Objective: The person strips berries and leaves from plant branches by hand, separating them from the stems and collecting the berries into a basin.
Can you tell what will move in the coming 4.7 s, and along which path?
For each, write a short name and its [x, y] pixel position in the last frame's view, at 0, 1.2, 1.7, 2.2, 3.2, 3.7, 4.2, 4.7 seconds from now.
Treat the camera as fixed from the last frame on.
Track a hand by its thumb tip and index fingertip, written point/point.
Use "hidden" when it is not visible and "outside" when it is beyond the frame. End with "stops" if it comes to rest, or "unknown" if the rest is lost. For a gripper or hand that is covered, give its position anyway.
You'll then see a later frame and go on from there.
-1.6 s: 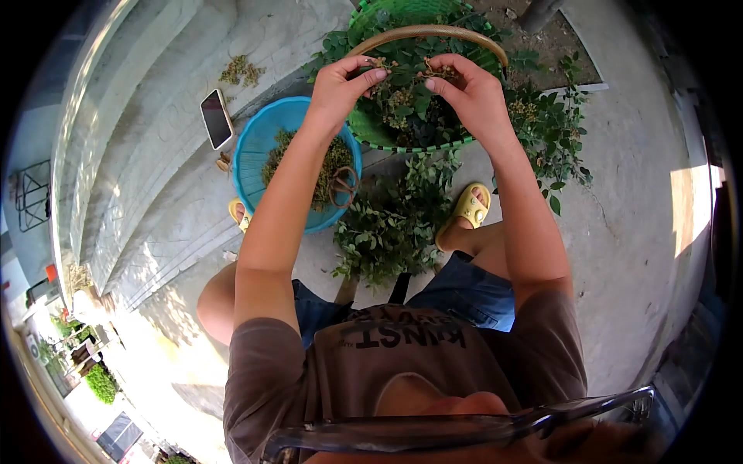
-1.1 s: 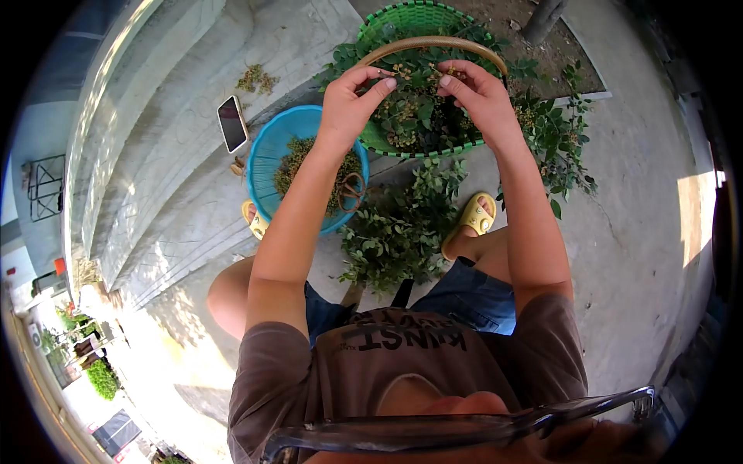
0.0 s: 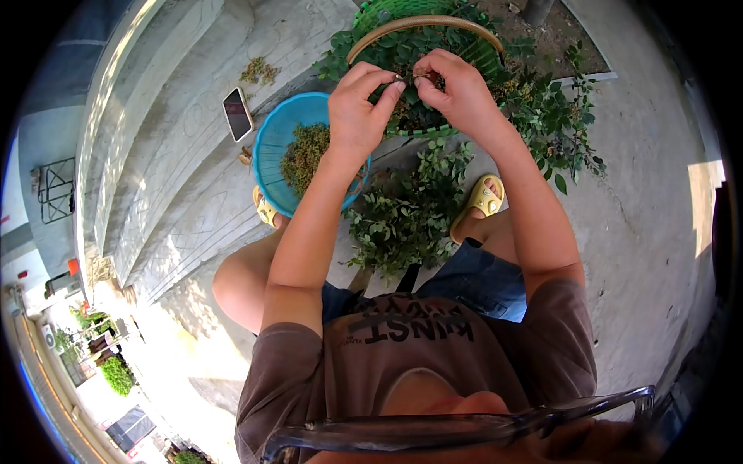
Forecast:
leafy branch with berries: [406, 93] [396, 86] [394, 88] [396, 91] [401, 93] [435, 60] [428, 102] [400, 133]
left hand: [401, 85]/[392, 78] [372, 96]/[366, 90] [371, 95]/[362, 87] [370, 94]/[363, 88] [382, 92]/[376, 87] [352, 68]/[349, 69] [412, 105]/[412, 95] [355, 103]/[360, 97]
right hand: [418, 84]/[421, 75] [428, 90]/[431, 71] [431, 91]/[432, 81] [430, 89]/[432, 83] [432, 79]/[433, 74] [483, 54]/[484, 54] [455, 78]/[439, 76] [445, 108]/[444, 101]

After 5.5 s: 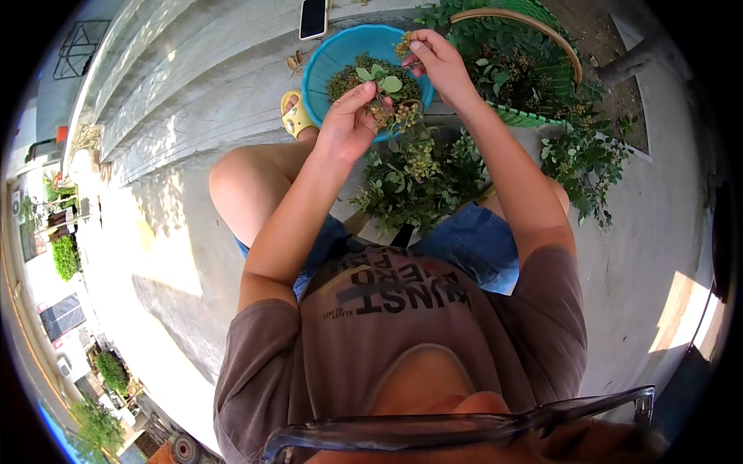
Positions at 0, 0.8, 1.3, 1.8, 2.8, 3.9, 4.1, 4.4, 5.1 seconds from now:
leafy branch with berries: [401, 118] [387, 141] [426, 143] [425, 136] [424, 140] [440, 148] [438, 146] [417, 144] [415, 136]
left hand: [365, 84]/[375, 81] [354, 107]/[362, 101] [390, 100]/[401, 102] [392, 95]/[400, 95] [404, 103]/[405, 105] [418, 137]/[424, 139] [413, 134]/[420, 135] [400, 129]/[409, 133] [397, 102]/[404, 103]
right hand: [411, 43]/[405, 42] [412, 129]/[407, 122] [443, 144]/[445, 133] [481, 135]/[479, 115] [439, 137]/[444, 131] [458, 138]/[453, 139] [457, 137]/[452, 138] [458, 113]/[459, 110] [438, 51]/[437, 41]

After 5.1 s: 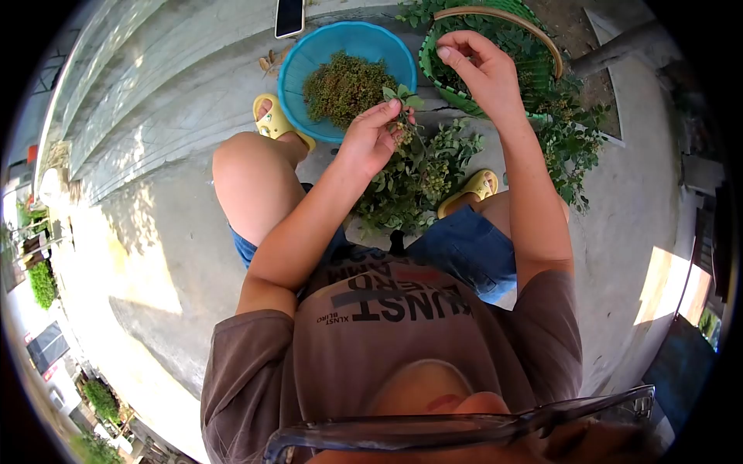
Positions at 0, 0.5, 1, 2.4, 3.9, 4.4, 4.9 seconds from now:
leafy branch with berries: [414, 137] [463, 137] [512, 128] [503, 127] [520, 120] [523, 124] [513, 131]
left hand: [395, 102]/[402, 104] [451, 99]/[455, 101] [485, 135]/[491, 123] [496, 126]/[492, 115] [405, 82]/[402, 74] [511, 158]/[506, 133] [486, 131]/[488, 119]
right hand: [443, 52]/[441, 41] [469, 138]/[472, 137] [527, 130]/[527, 134] [508, 126]/[509, 132] [536, 107]/[527, 109] [539, 102]/[534, 113] [538, 100]/[533, 112]

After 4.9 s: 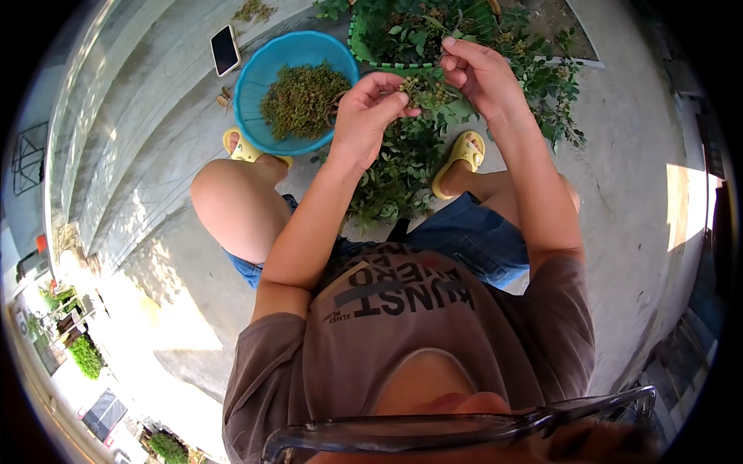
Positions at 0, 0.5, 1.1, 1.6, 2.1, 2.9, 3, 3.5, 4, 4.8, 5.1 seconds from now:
leafy branch with berries: [434, 84] [430, 87] [421, 86] [430, 86] [426, 86] [427, 81] [427, 79] [419, 65] [408, 76] [404, 77] [401, 73]
left hand: [404, 96]/[403, 82] [407, 103]/[399, 86] [395, 96]/[392, 88] [392, 99]/[394, 97] [390, 87]/[402, 105] [388, 103]/[396, 100] [388, 109]/[401, 106] [410, 93]/[397, 73] [389, 87]/[386, 82] stops
right hand: [449, 40]/[450, 55] [443, 41]/[441, 52] [439, 41]/[439, 54] [442, 39]/[440, 51] [436, 43]/[436, 55] [447, 40]/[448, 50] [448, 39]/[449, 51] [446, 37]/[444, 44] [429, 42]/[427, 55] [424, 45]/[422, 59] [424, 44]/[419, 54]

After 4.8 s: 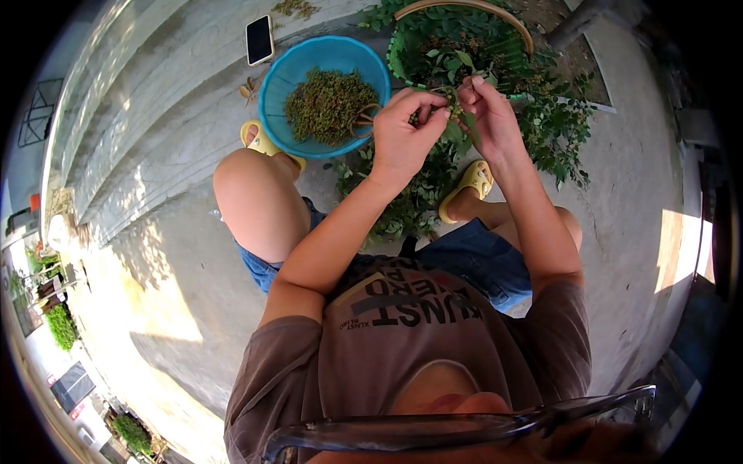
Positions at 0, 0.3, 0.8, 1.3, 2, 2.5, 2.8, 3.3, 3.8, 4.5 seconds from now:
leafy branch with berries: [455, 104] [453, 100] [447, 103] [454, 98] [467, 102] [458, 96] [461, 100] [452, 96] [443, 97] [466, 94]
left hand: [444, 113]/[442, 105] [441, 111]/[437, 105] [431, 101]/[426, 103] [424, 110]/[416, 110] [420, 111]/[423, 108] [412, 103]/[418, 98] [429, 109]/[441, 122] [439, 104]/[435, 98] [428, 105]/[418, 99] [426, 118]/[423, 112]
right hand: [477, 78]/[472, 91] [477, 77]/[471, 86] [476, 79]/[473, 88] [444, 102]/[451, 105] [496, 72]/[490, 80] [492, 76]/[486, 81] [492, 75]/[484, 79] [483, 77]/[480, 88] [471, 82]/[467, 91] [513, 67]/[505, 73]

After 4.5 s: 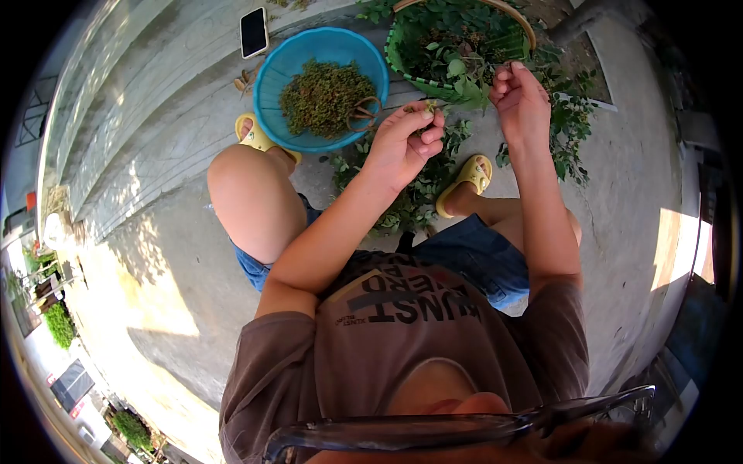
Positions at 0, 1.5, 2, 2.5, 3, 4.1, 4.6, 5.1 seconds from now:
small bunch of green berries: [427, 116] [417, 123] [416, 131] [426, 126] [426, 124] hidden hidden hidden
left hand: [426, 115]/[424, 109] [409, 101]/[440, 106] [413, 109]/[435, 107] [416, 108]/[436, 114] [420, 121]/[431, 112] [379, 99]/[387, 96] [404, 108]/[411, 106] [413, 104]/[419, 103]
right hand: [518, 65]/[510, 70] [458, 103]/[455, 92] [442, 134]/[435, 122] [440, 114]/[443, 108] [450, 101]/[454, 104] [434, 169]/[433, 166] [459, 143]/[457, 141] [452, 127]/[459, 130]

